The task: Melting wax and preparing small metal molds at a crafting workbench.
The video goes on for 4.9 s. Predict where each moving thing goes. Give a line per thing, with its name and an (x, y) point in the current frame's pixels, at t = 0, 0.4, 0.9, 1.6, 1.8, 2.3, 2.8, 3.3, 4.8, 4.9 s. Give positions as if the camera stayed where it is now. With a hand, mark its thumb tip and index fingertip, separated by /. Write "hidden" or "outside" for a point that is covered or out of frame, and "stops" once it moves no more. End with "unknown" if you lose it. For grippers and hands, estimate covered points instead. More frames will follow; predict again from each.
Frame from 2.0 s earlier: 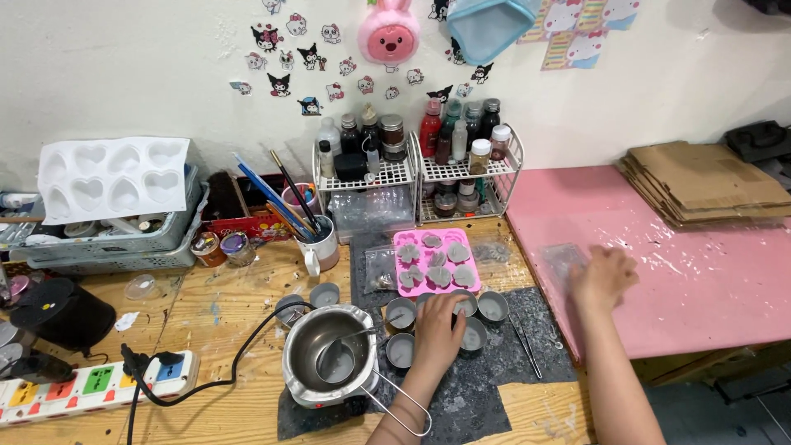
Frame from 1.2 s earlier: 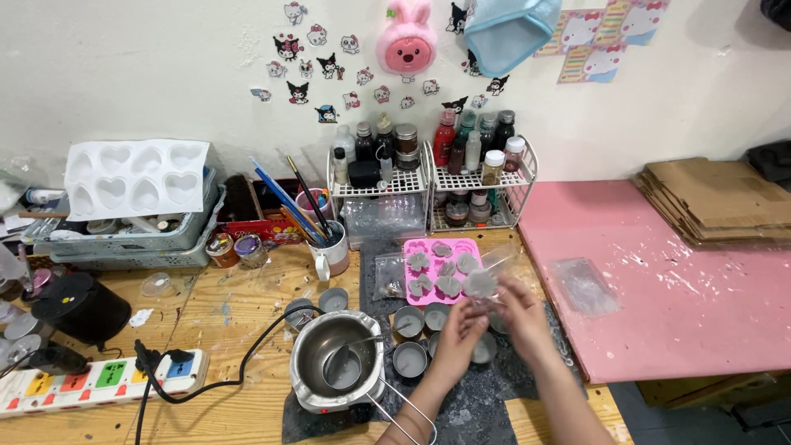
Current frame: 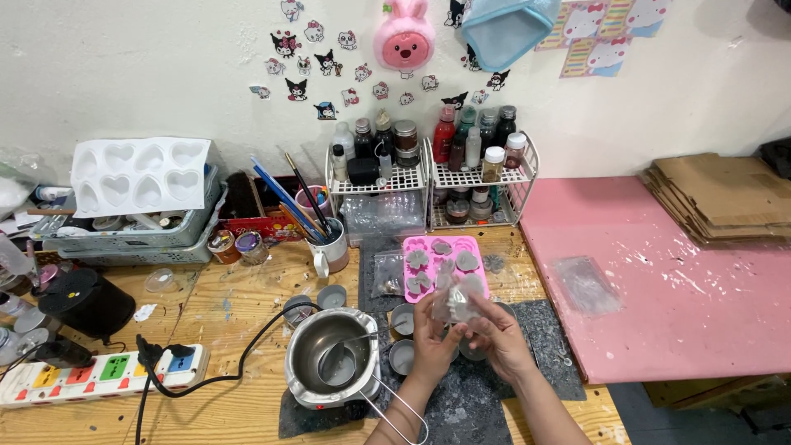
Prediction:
small clear plastic bag: (457, 297) (442, 295) (416, 292) (431, 292) (439, 282) (456, 278) (461, 274) (457, 265) (461, 281) (453, 271)
gray wax flower: (461, 300) (462, 300) (498, 283) (443, 247) stops
left hand: (463, 328)/(441, 292) (450, 313)/(426, 276) (420, 297)/(401, 274) (430, 290)/(444, 282) (442, 297)/(452, 294) (456, 292)/(462, 285) (455, 263)/(454, 259) (451, 260)/(449, 255) (441, 271)/(438, 272) (435, 269)/(434, 271)
right hand: (479, 320)/(472, 294) (481, 307)/(466, 313) (504, 284)/(496, 292) (438, 244)/(444, 234) (461, 250)/(446, 254) (475, 259)/(469, 249) (473, 257)/(466, 240) (475, 263)/(476, 233) (492, 286)/(491, 274) (490, 298)/(484, 295)

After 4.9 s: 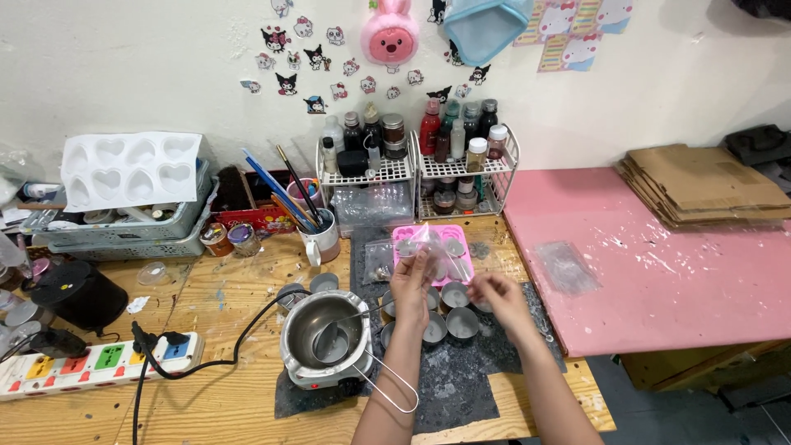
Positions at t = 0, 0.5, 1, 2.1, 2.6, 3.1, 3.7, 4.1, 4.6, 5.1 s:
small clear plastic bag: (439, 252) (451, 271) (446, 273) (441, 268) (446, 269) (452, 269) (497, 275) (572, 266) (565, 258) (561, 251)
left hand: (422, 255)/(422, 256) (433, 262)/(435, 257) (424, 268)/(423, 264) (426, 270)/(427, 263) (436, 276)/(434, 270) (433, 273)/(434, 267) (427, 268)/(432, 255) (444, 277)/(448, 270) (445, 277)/(450, 271) (445, 278)/(444, 271)
right hand: (477, 282)/(471, 280) (488, 304)/(484, 292) (478, 286)/(477, 279) (464, 283)/(469, 268) (464, 286)/(469, 263) (463, 287)/(466, 260) (514, 277)/(520, 265) (587, 284)/(603, 278) (550, 275)/(583, 263) (544, 263)/(575, 237)

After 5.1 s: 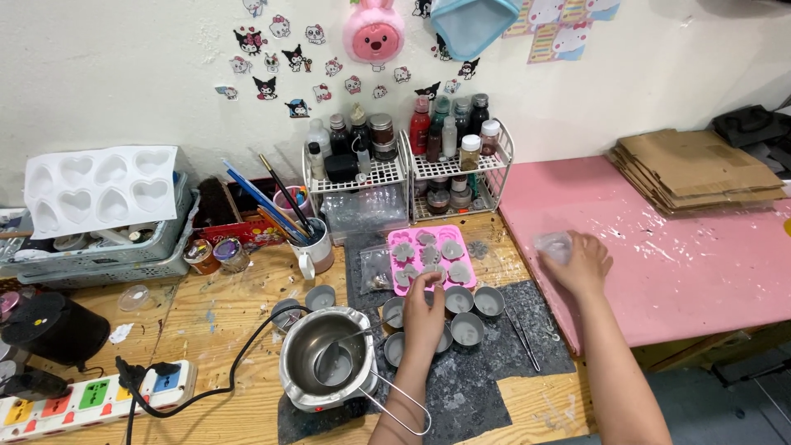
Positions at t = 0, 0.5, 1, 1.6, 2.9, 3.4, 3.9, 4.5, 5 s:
small clear plastic bag: (478, 248) (474, 249) (483, 238) (439, 286) (407, 297) (412, 286) (553, 246) (553, 250) (552, 262)
gray wax flower: (477, 248) (472, 249) (481, 237) (438, 289) (477, 288) (446, 232) stops
left hand: (439, 283)/(438, 276) (448, 297)/(442, 281) (449, 296)/(444, 281) (450, 287)/(431, 260) (399, 281)/(403, 268) (403, 277)/(407, 265) (439, 281)/(436, 269) (465, 307)/(464, 296) (428, 404)/(426, 388)
right hand: (537, 259)/(567, 231) (481, 259)/(474, 242) (491, 239)/(497, 229) (481, 278)/(466, 277) (487, 277)/(482, 282) (458, 236)/(449, 225) (563, 242)/(577, 227) (543, 268)/(562, 252) (521, 305)/(526, 289)

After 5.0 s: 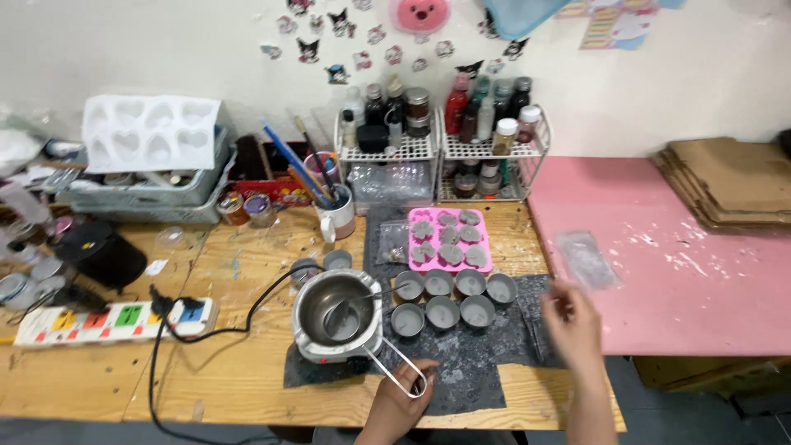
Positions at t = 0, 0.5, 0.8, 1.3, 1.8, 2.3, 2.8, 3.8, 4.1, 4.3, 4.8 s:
steel melting pot with wire handle: (337, 313) (337, 313) (337, 313) (337, 313) (337, 313) (337, 313) (338, 312) (350, 303) stops
shiny small metal mold cup: (341, 323) (341, 323) (341, 323) (341, 323) (341, 323) (341, 323) (341, 323) (341, 323) (344, 309) (346, 304) (353, 307)
left hand: (433, 380)/(434, 365) (423, 370)/(406, 331) (428, 364)/(421, 321) (438, 365)/(438, 339) (428, 361)/(413, 327) (428, 363)/(420, 329) (387, 359)/(404, 340) (372, 362)/(390, 360) stops
right hand: (543, 300)/(550, 285) (473, 335)/(480, 328) (472, 342)/(480, 326) (454, 351)/(450, 329) (455, 351)/(452, 341) (495, 266)/(503, 246) (457, 259)/(459, 237) (378, 315)/(367, 301) (373, 324)/(360, 311) (380, 330)/(357, 315) (375, 320)/(366, 310)

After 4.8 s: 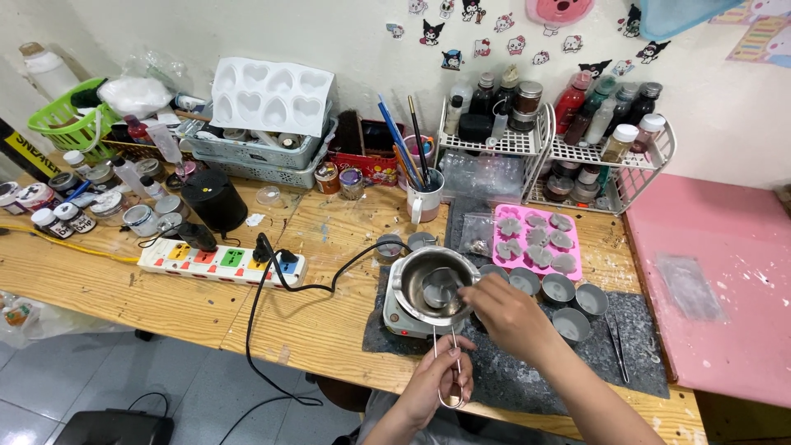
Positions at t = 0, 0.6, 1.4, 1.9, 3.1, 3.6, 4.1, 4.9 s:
metal spoon: (452, 282) (456, 274) (474, 282) stops
metal tweezers: (617, 349) (617, 349) (617, 344) (624, 342) (446, 296) (454, 307) (468, 264) (460, 300)
shiny small metal mold cup: (440, 289) (432, 297) (432, 297) (432, 297) (432, 296) (436, 306) (444, 265) (437, 304)
left hand: (455, 348)/(471, 348) (456, 349)/(472, 349) (484, 351)/(496, 349) (480, 354)/(492, 355) (477, 353)/(489, 355) (471, 350)/(484, 350) (471, 350)/(485, 354) (467, 352)/(481, 356)
right hand: (468, 306)/(462, 294) (489, 280)/(483, 275) (605, 350)/(633, 348) (613, 352)/(631, 353) (470, 303)/(467, 300) (480, 331)/(470, 311) (478, 278)/(482, 273) (469, 303)/(477, 296)

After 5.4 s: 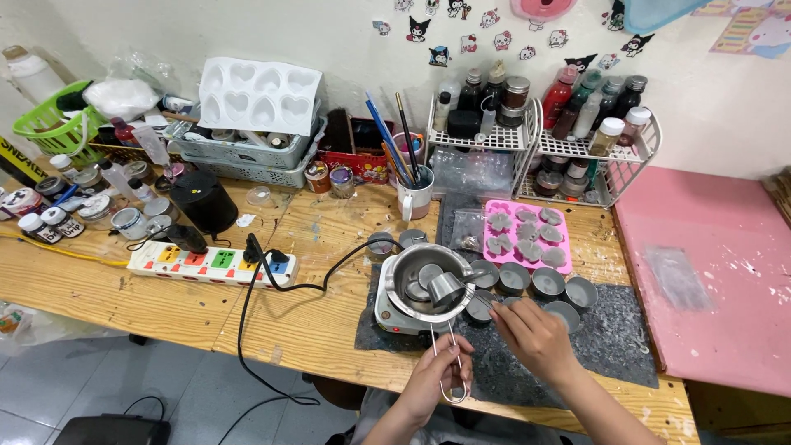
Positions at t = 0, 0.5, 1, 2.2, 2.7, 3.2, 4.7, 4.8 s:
metal tweezers: (482, 300) (491, 307) (490, 305) (470, 272) (520, 245) (667, 357) (632, 355) (632, 349)
shiny small metal mold cup: (446, 290) (454, 294) (453, 293) (439, 269) (497, 249) (618, 336) (597, 329) (597, 329)
left hand: (454, 345)/(468, 350) (453, 344)/(469, 350) (452, 343)/(467, 350) (432, 340)/(442, 353) (432, 342)/(443, 354) (433, 346)/(444, 358) (434, 349)/(445, 363) (434, 351)/(444, 366)
right hand: (493, 315)/(497, 304) (499, 320)/(503, 310) (498, 316)/(501, 308) (480, 281)/(485, 275) (523, 252)/(533, 257) (664, 354)/(668, 359) (626, 354)/(636, 353) (625, 347)/(635, 339)

